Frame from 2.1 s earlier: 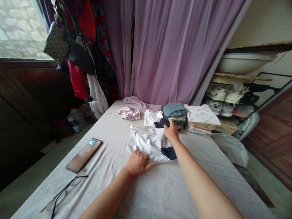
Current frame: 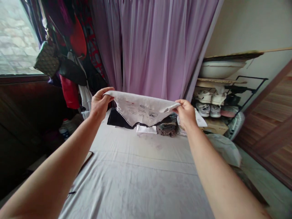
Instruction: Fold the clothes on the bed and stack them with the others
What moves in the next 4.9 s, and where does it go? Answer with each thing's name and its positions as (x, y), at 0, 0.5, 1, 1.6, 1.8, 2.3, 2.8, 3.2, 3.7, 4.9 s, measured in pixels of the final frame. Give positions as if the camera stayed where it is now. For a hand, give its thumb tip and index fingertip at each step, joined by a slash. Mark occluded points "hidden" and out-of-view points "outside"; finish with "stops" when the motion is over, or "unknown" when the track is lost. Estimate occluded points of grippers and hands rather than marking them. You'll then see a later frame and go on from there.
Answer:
white T-shirt with navy sleeves: (142, 109) (143, 149) (143, 151) (142, 152) (142, 152) (144, 150) (145, 145) (153, 141) (158, 137) (139, 152)
left hand: (111, 91)/(113, 88) (118, 159)/(118, 165) (122, 153)/(121, 160) (121, 158)/(121, 158) (120, 163)/(121, 155) (130, 158)/(130, 151) (123, 148)/(124, 133) (133, 135)/(131, 135) (133, 121)/(133, 125) (110, 150)/(108, 147)
right hand: (174, 103)/(174, 101) (171, 156)/(167, 156) (172, 160)/(170, 154) (166, 162)/(169, 155) (171, 165)/(169, 155) (136, 176)/(137, 161) (155, 152)/(151, 151) (173, 138)/(170, 135) (177, 121)/(176, 121) (167, 167)/(165, 170)

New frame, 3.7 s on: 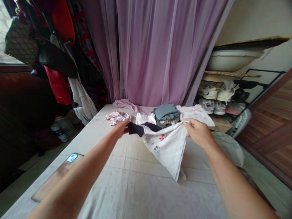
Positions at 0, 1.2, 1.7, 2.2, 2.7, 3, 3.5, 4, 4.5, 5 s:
white T-shirt with navy sleeves: (160, 140) (137, 158) (141, 150) (142, 151) (141, 147) (139, 146) (140, 145) (140, 148) stops
left hand: (131, 121)/(131, 125) (103, 156)/(102, 151) (113, 139)/(111, 139) (124, 131)/(120, 130) (120, 129)/(118, 124) (111, 134)/(109, 137) (108, 145)/(108, 147) (126, 155)/(128, 154) (133, 162)/(135, 151) (133, 161)/(134, 152)
right hand: (183, 123)/(181, 122) (170, 177)/(167, 179) (170, 155)/(169, 153) (164, 138)/(167, 139) (165, 135)/(166, 132) (166, 146)/(169, 142) (168, 155)/(170, 150) (160, 160)/(158, 153) (162, 166)/(161, 156) (176, 163)/(172, 163)

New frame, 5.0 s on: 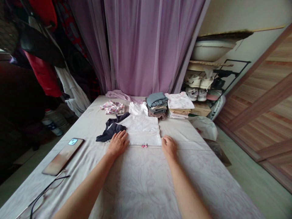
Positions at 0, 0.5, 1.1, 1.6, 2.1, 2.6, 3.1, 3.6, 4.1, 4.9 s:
left hand: (128, 140)/(128, 134) (127, 142)/(127, 137) (111, 139)/(111, 134) (103, 143)/(104, 144) (100, 138)/(101, 138) (94, 136)/(94, 137) (103, 130)/(103, 129) (148, 144)/(150, 139) (156, 151)/(157, 140) (136, 141)/(137, 138)
right hand: (163, 138)/(161, 139) (167, 144)/(163, 143) (162, 146)/(161, 145) (162, 145)/(161, 145) (161, 145)/(160, 145) (164, 144)/(163, 145) (163, 137)/(162, 136) (157, 120)/(156, 118) unknown

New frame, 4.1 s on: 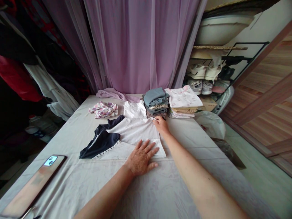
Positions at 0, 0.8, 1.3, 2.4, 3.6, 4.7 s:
white T-shirt with navy sleeves: (129, 137) (128, 138) (129, 139) (130, 138) (130, 139) (132, 145)
left hand: (158, 167)/(159, 149) (132, 154)/(133, 149) (121, 144)/(121, 142) (106, 138)/(101, 133) (99, 147)/(98, 139) (104, 132)/(103, 132)

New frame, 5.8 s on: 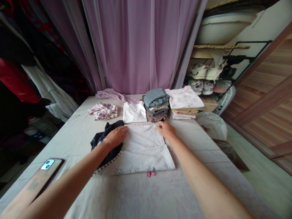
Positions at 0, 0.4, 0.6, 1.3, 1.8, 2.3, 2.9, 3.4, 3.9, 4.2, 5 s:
left hand: (126, 134)/(128, 130) (127, 134)/(126, 126) (126, 133)/(126, 126) (126, 134)/(127, 128) (126, 154)/(126, 143) (98, 153)/(96, 148) (99, 143)/(99, 140) (89, 163)/(91, 162) (90, 161)/(92, 158) (92, 161)/(91, 158) (120, 176)/(122, 158)
right hand: (157, 126)/(157, 124) (158, 125)/(158, 122) (143, 129)/(141, 124) (147, 135)/(146, 130) (157, 153)/(153, 145) (166, 148)/(164, 142) (166, 145)/(165, 144) (166, 146)/(165, 145) (168, 152)/(172, 141) (167, 152)/(171, 142) (150, 170)/(148, 157)

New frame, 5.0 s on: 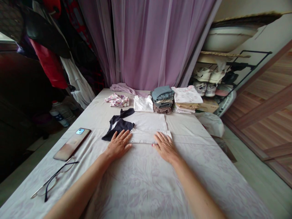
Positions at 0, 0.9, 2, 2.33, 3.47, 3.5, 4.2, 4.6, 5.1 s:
left hand: (132, 145)/(133, 135) (128, 142)/(127, 134) (117, 138)/(120, 139) (112, 137)/(114, 132) (125, 143)/(128, 136) (125, 143)/(128, 136) (127, 148)/(131, 142) (126, 146)/(129, 144) (122, 143)/(121, 133)
right hand: (155, 145)/(153, 136) (154, 136)/(151, 132) (123, 123)/(121, 122) (129, 126)/(123, 124) (134, 142)/(129, 142) (134, 140)/(130, 141) (133, 131)/(131, 126) (134, 134)/(132, 128) (126, 148)/(126, 137)

